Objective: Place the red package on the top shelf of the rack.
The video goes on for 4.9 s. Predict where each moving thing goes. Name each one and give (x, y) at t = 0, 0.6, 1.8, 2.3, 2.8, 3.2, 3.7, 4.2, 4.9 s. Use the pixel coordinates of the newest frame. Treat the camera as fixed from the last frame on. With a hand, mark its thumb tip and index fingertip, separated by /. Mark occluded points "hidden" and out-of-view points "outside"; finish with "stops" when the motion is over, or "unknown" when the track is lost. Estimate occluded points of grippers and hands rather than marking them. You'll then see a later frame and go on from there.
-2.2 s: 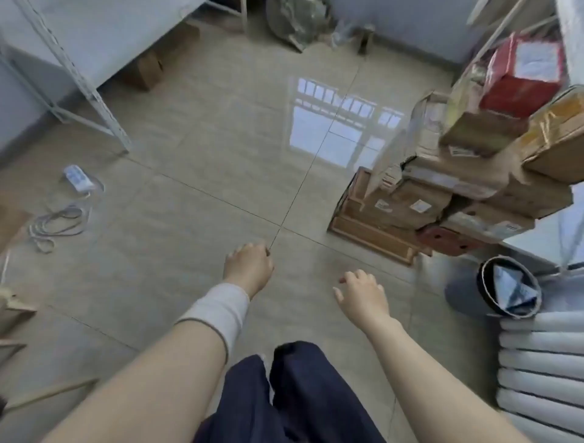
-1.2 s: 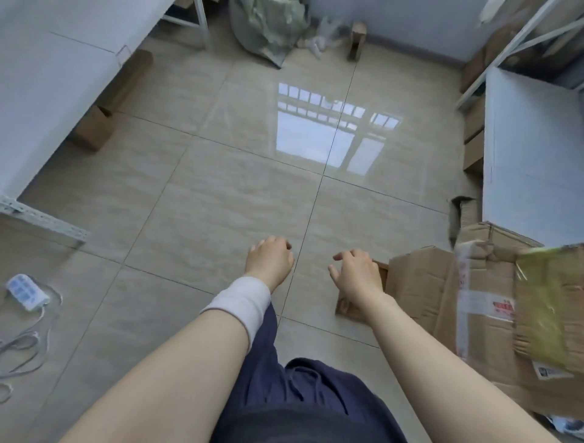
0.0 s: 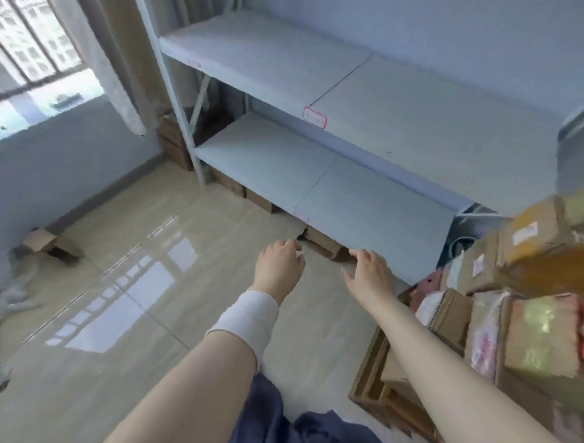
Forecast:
left hand: (298, 251)/(297, 245) (483, 231)/(491, 229) outside outside outside unknown
right hand: (343, 264)/(352, 248) (505, 264)/(530, 260) outside outside outside unknown

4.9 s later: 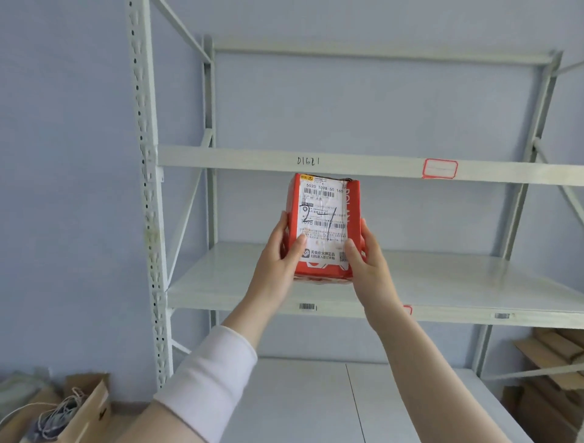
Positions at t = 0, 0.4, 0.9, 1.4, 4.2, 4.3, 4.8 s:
red package with white label: (324, 227) (266, 135) (240, 100) (255, 122) (253, 130) stops
left hand: (305, 231)/(289, 204) (255, 143)/(246, 120) (236, 106)/(226, 90) (251, 133)/(246, 119) (250, 141)/(242, 136) (248, 141)/(241, 134) (249, 133)/(235, 128)
right hand: (348, 237)/(358, 213) (293, 148)/(305, 128) (262, 108)/(274, 95) (266, 137)/(279, 126) (263, 142)/(277, 140) (262, 142)/(278, 137) (269, 140)/(287, 130)

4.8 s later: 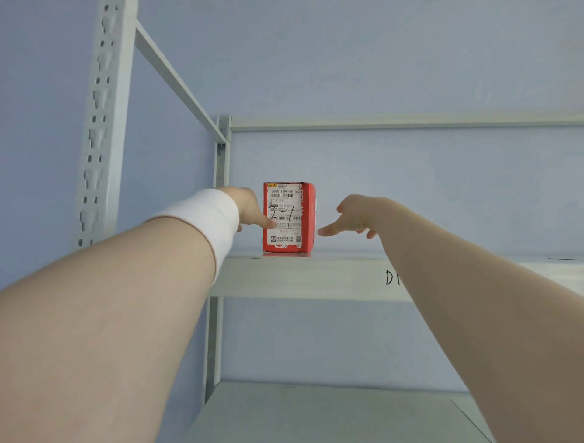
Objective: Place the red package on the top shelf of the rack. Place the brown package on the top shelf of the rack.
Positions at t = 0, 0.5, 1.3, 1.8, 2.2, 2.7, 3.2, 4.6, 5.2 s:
left hand: (278, 224)/(253, 216) (234, 221)/(219, 207) unknown
right hand: (314, 234)/(339, 215) (307, 235)/(320, 211) unknown

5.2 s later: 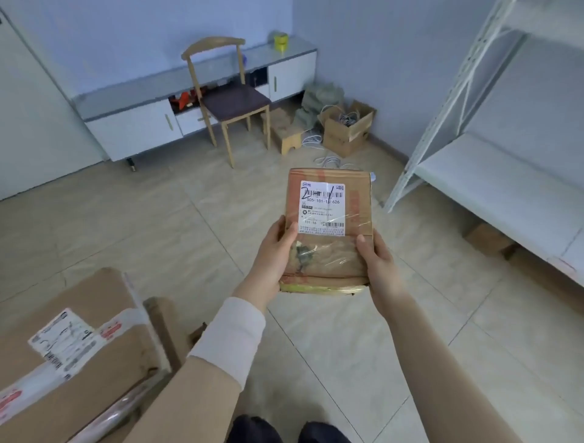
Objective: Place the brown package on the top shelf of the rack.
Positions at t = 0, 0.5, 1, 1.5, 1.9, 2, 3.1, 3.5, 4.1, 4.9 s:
brown package with yellow tape, marked 2-1: (328, 230) (541, 145) outside outside hidden hidden outside outside outside outside
left hand: (299, 219)/(290, 214) (505, 125)/(500, 122) outside outside outside outside outside outside outside outside
right hand: (355, 236)/(354, 220) (567, 157)/outside outside outside unknown

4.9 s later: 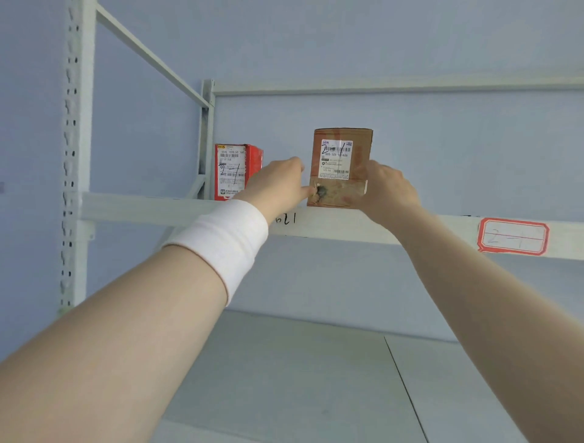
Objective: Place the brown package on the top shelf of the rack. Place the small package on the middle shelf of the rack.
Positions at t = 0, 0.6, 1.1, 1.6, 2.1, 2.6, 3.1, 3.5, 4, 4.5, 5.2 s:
left hand: (312, 184)/(299, 163) (199, 380)/(200, 326) unknown
right hand: (342, 193)/(357, 169) (273, 423)/(296, 349) unknown

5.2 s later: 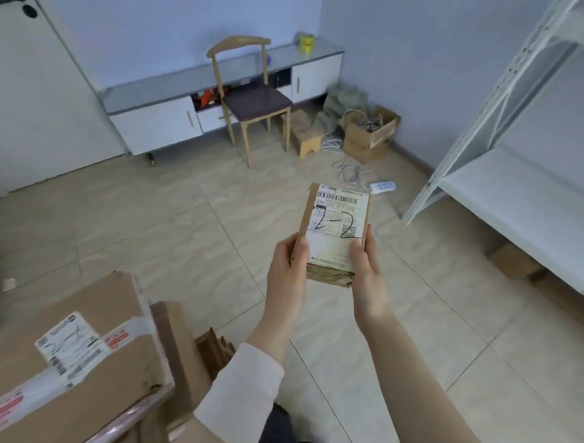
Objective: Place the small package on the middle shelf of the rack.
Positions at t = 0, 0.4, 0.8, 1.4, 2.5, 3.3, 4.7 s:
small cardboard package marked 2-2: (334, 234) (432, 172) (545, 135) outside outside outside outside
left hand: (305, 236)/(306, 232) (411, 165)/(404, 164) (519, 130)/(529, 123) outside outside outside outside
right hand: (351, 234)/(361, 217) (452, 173)/(467, 163) (564, 142)/outside outside outside outside outside

